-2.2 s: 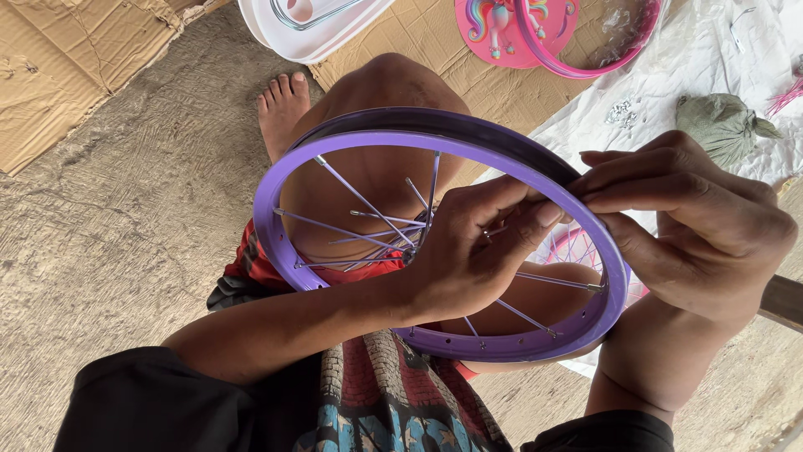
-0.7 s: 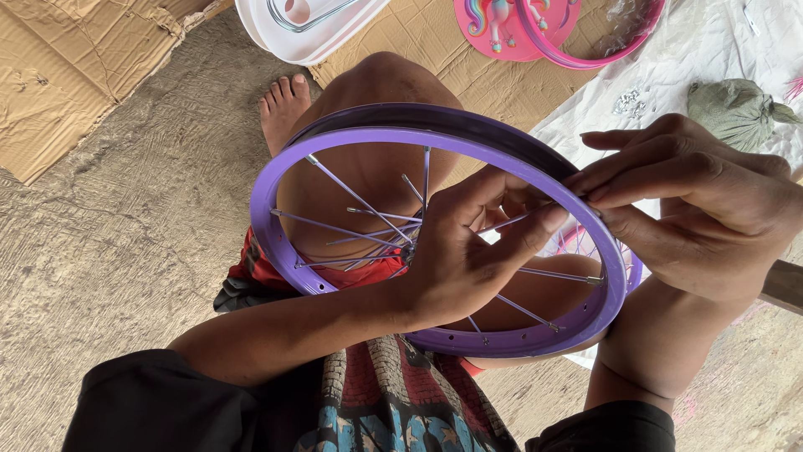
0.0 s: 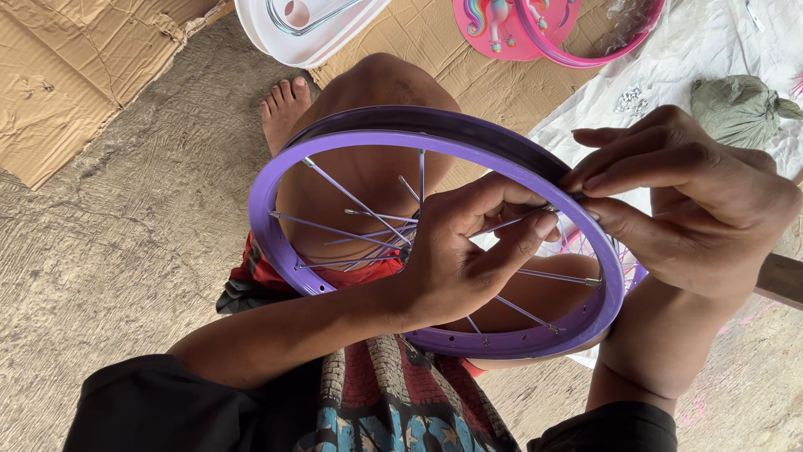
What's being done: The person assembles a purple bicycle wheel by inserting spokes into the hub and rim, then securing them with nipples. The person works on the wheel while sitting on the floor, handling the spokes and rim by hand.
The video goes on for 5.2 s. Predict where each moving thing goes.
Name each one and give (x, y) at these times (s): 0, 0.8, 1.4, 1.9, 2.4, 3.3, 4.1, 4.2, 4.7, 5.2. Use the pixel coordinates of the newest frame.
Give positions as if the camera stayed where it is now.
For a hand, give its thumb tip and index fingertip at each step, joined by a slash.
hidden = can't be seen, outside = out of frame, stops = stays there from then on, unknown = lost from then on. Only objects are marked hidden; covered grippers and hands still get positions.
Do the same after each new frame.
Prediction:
left hand: (549, 224)/(554, 204) (551, 212)/(560, 196) (547, 209)/(551, 189) (536, 199)/(556, 189) (541, 198)/(554, 190) (544, 205)/(558, 194) (543, 203)/(559, 187) (544, 201)/(558, 194) (548, 197)/(569, 203) (547, 195)/(562, 182)
right hand: (578, 197)/(596, 170) (581, 188)/(603, 176) (577, 181)/(596, 170) (573, 183)/(590, 165) (574, 180)/(590, 163) (572, 187)/(586, 170) (576, 188)/(588, 167) (578, 188)/(590, 164) (577, 186)/(591, 162) (583, 171)/(587, 149)

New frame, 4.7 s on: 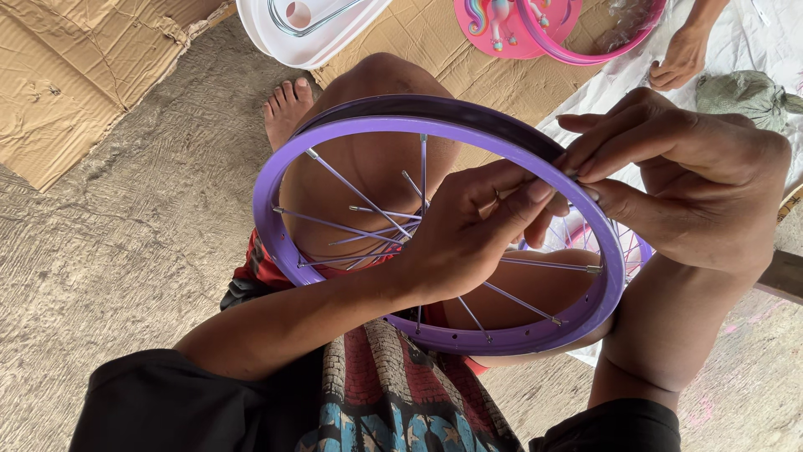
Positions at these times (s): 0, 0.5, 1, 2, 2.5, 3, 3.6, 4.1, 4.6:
purple spoked bicycle wheel: (434, 230) (436, 227) (439, 230) (455, 234) (464, 237) (455, 236) stops
left hand: (549, 192)/(571, 198) (548, 189)/(563, 177) (535, 178)/(560, 190) (531, 185)/(540, 188) (534, 182)/(543, 184) (525, 180)/(535, 187) (535, 163)/(550, 190) (539, 179)/(539, 182) (538, 163)/(550, 188)
right hand: (579, 181)/(592, 155) (584, 165)/(587, 142) (605, 150)/(563, 121) (591, 156)/(557, 137) (588, 160)/(557, 128) (587, 163)/(558, 137) (597, 162)/(567, 135) (582, 143)/(564, 124) (586, 149)/(567, 123)

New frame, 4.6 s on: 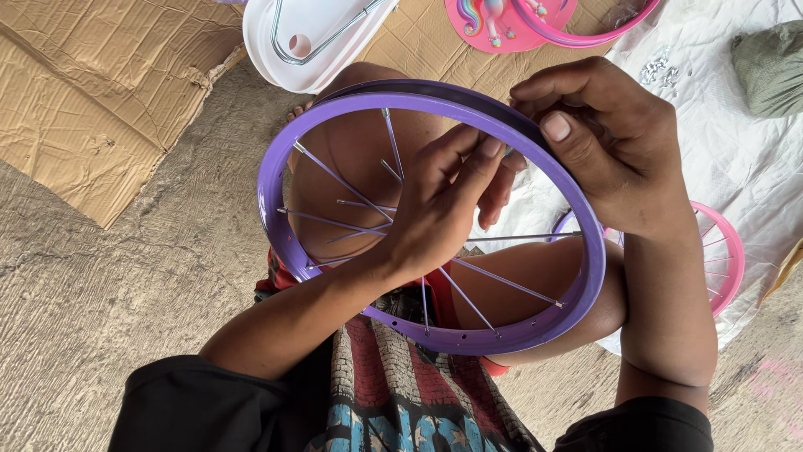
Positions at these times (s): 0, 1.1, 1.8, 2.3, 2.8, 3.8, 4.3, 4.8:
purple spoked bicycle wheel: (429, 221) hidden (567, 93) (487, 128) (472, 141) (476, 135) (471, 134) (482, 121)
right hand: (546, 117)/(529, 94) outside (476, 179)/(468, 147) (495, 212)/(507, 180) (494, 176)/(505, 149) (490, 172)/(493, 159) (480, 160)/(488, 140) (475, 148)/(483, 141)

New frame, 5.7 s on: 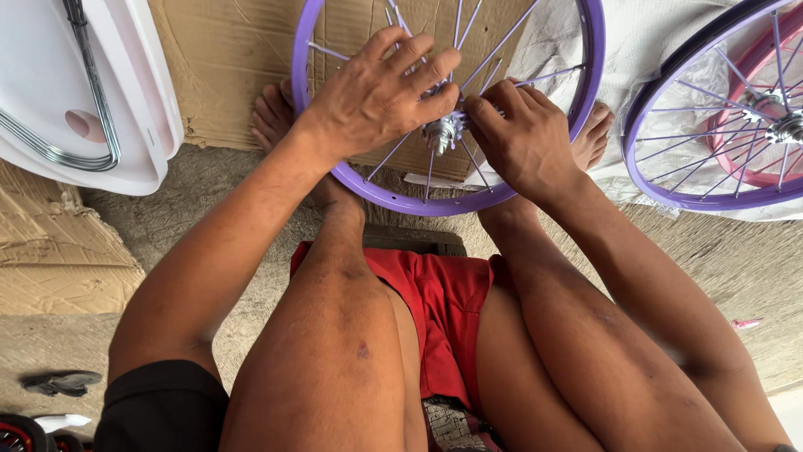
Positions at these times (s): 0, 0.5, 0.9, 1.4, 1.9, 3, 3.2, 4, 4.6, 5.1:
purple spoked bicycle wheel: (445, 95) (449, 104) (449, 118) (445, 133) (441, 126) (419, 119) (414, 116) (407, 114) (474, 91) (480, 81)
left hand: (466, 78)/(477, 69) (450, 95)/(431, 104) (449, 183)/(415, 145) (453, 184)/(415, 147) (446, 173)/(418, 140) (428, 166)/(405, 145) (427, 156)/(402, 142) (414, 153)/(380, 138) (450, 111)/(443, 97) (451, 106)/(435, 82)
right hand: (468, 126)/(473, 107) (476, 127)/(475, 114) (481, 148)/(475, 133) (477, 164)/(474, 140) (468, 153)/(474, 125) (449, 142)/(449, 130) (448, 127)/(449, 117) (465, 128)/(470, 112) (512, 157)/(514, 165) (500, 149)/(496, 147)

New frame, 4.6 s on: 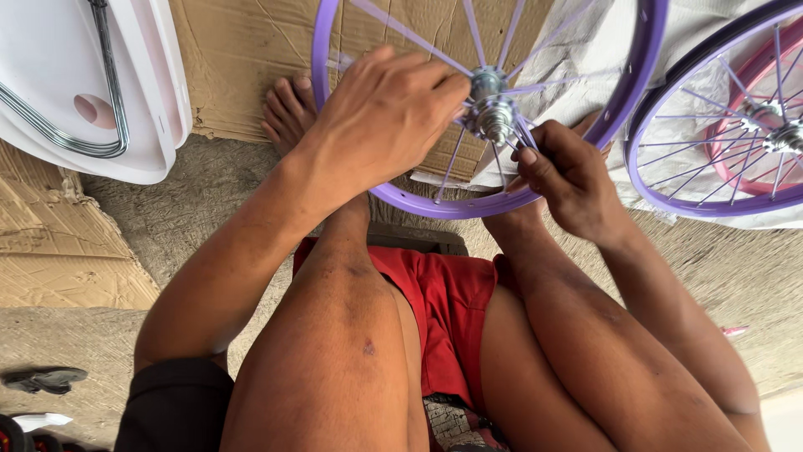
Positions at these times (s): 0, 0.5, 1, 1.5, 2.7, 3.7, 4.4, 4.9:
left hand: (466, 104)/(459, 90) (465, 99)/(451, 75) (481, 112)/(469, 96) (515, 119)/(524, 101) (421, 25)/(467, 108) (476, 129)/(478, 127) (482, 153)/(475, 131) (509, 116)/(510, 140)
right hand: (523, 153)/(523, 162) (508, 147)/(504, 145) (494, 162)/(501, 140) (493, 160)/(497, 142) (521, 132)/(515, 131) (497, 125)/(488, 120) (491, 141)/(477, 129) (510, 130)/(483, 136)

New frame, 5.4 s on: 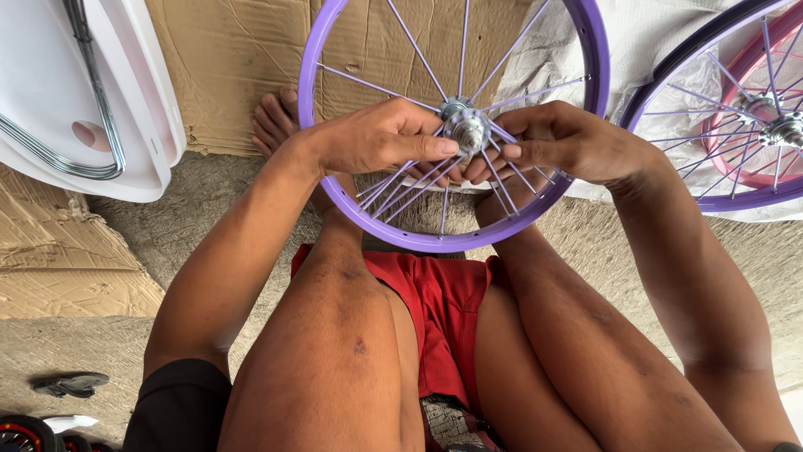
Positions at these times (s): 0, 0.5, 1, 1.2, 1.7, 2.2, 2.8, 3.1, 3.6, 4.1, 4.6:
purple spoked bicycle wheel: (458, 113) (451, 95) (448, 89) (455, 68) (460, 62) (460, 65) stops
left hand: (480, 143)/(483, 168) (480, 145)/(481, 146) (442, 148)/(458, 150) (445, 119)/(444, 115) (454, 36)/(457, 34) (475, 30)/(458, 31) (458, 44)/outside (489, 30)/outside (497, 22)/outside outside/(439, 10) (534, 24)/(526, 7)
right hand: (502, 159)/(473, 150) (475, 144)/(459, 145) (464, 151)/(452, 161) (453, 142)/(436, 152) (424, 135)/(407, 137) (434, 150)/(418, 127) (463, 151)/(454, 113) (493, 69)/(482, 49) (446, 66)/(449, 33) (459, 49)/(458, 33) (481, 49)/(475, 52)

